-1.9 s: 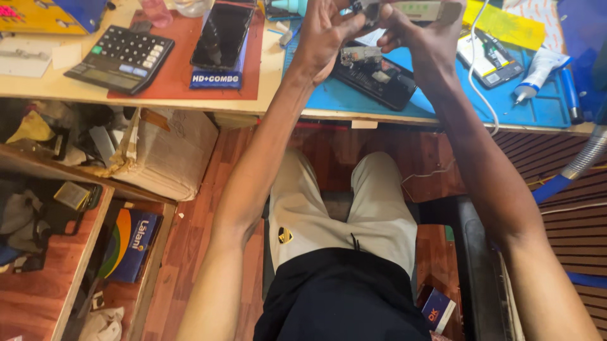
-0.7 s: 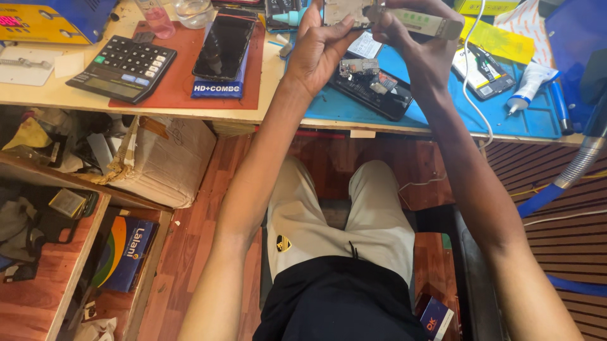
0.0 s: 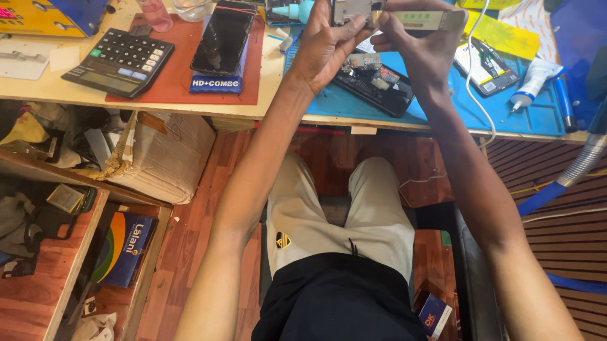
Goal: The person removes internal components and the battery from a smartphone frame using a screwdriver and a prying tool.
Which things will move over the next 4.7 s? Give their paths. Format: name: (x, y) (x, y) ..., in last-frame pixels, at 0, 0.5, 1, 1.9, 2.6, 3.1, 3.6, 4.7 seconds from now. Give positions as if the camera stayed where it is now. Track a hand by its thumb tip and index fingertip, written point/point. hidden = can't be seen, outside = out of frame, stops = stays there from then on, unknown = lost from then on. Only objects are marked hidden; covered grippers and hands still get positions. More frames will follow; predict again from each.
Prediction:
smartphone frame with silver inner plate: (355, 10) (356, 17) (355, 20) (355, 26) (351, 22) outside outside outside
flat metal prying tool with green lettering: (422, 20) (444, 13) (405, 27) (417, 29) (419, 27) (422, 29) (410, 43) (442, 23)
left hand: (359, 20)/outside (358, 29)/outside (355, 21)/(354, 5) (357, 20)/(359, 14) (362, 25)/(363, 16) (360, 29)/outside (364, 28)/outside (369, 28)/(368, 7)
right hand: (388, 15)/(390, 7) outside/(417, 12) (373, 33)/(376, 28) (377, 33)/(387, 20) (378, 29)/(402, 12) (368, 43)/(375, 26) (371, 40)/(375, 29) (393, 19)/(401, 10)

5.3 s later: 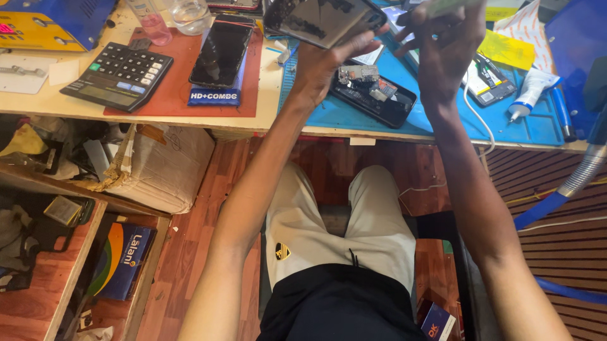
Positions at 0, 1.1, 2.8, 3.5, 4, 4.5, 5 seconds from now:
smartphone frame with silver inner plate: (324, 16) (344, 5) (282, 4) outside outside (337, 5) (335, 7)
flat metal prying tool with green lettering: (438, 9) hidden hidden (392, 37) outside (438, 1) (424, 23)
left hand: (368, 39)/(367, 16) (363, 39)/outside (295, 37)/outside (365, 39)/outside (375, 38)/(361, 12) (377, 46)/(368, 26) (378, 44)/(369, 29)
right hand: (418, 15)/outside (441, 64)/(445, 57) outside (384, 59)/(390, 51) outside (402, 15)/outside (388, 30)/(395, 16)

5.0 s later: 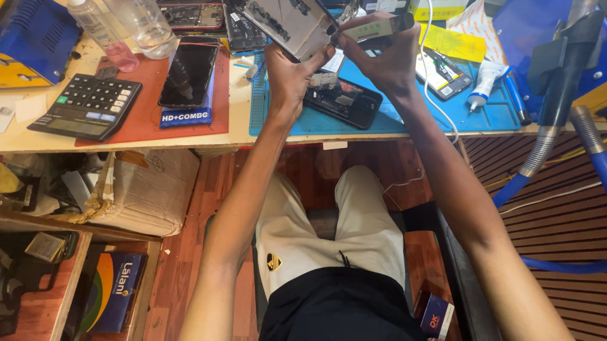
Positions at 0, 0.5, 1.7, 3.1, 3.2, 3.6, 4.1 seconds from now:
smartphone frame with silver inner plate: (287, 20) (288, 26) (310, 32) (305, 40) (303, 41) (304, 42) (299, 42)
left hand: (334, 52)/(323, 38) (334, 52)/(316, 34) (318, 54)/(311, 45) (324, 52)/(316, 45) (321, 49)/(314, 42) (334, 48)/(317, 41) (333, 50)/(319, 34)
right hand: (340, 38)/(345, 25) (341, 41)/(342, 30) (337, 44)/(335, 42) (346, 43)/(342, 37) (346, 36)/(348, 32) (364, 26)/(367, 21) (359, 31)/(369, 27)

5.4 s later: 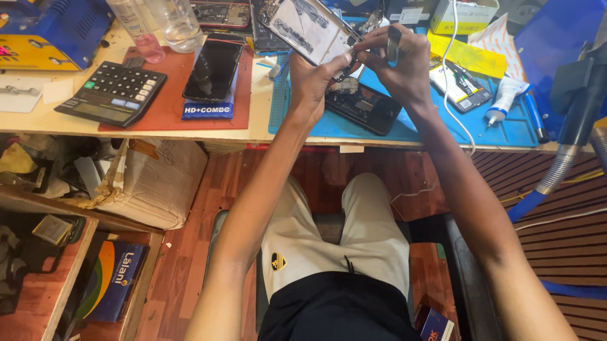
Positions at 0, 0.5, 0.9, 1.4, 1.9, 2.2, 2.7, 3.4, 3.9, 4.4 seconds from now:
smartphone frame with silver inner plate: (307, 27) (317, 27) (317, 26) (315, 30) (317, 31) (315, 30) (314, 31) (371, 72) (360, 51) (363, 48)
flat metal prying tool with green lettering: (393, 45) (390, 46) (393, 46) (390, 56) (408, 40) (406, 39) (413, 33) (437, 15) (414, 31) (437, 13)
left hand: (347, 57)/(343, 43) (347, 60)/(343, 43) (345, 60)/(342, 44) (346, 59)/(338, 41) (348, 59)/(346, 42) (347, 55)/(345, 38) (347, 50)/(345, 38) (318, 25)/(385, 47) (337, 30)/(368, 36) (339, 31)/(357, 36)
right hand: (360, 57)/(358, 44) (358, 52)/(364, 47) (358, 57)/(361, 46) (362, 58)/(361, 47) (357, 57)/(368, 36) (358, 54)/(364, 34) (374, 38)/(367, 29) (400, 15)/(400, 9) (419, 3)/(414, 5) (412, 3)/(418, 17)

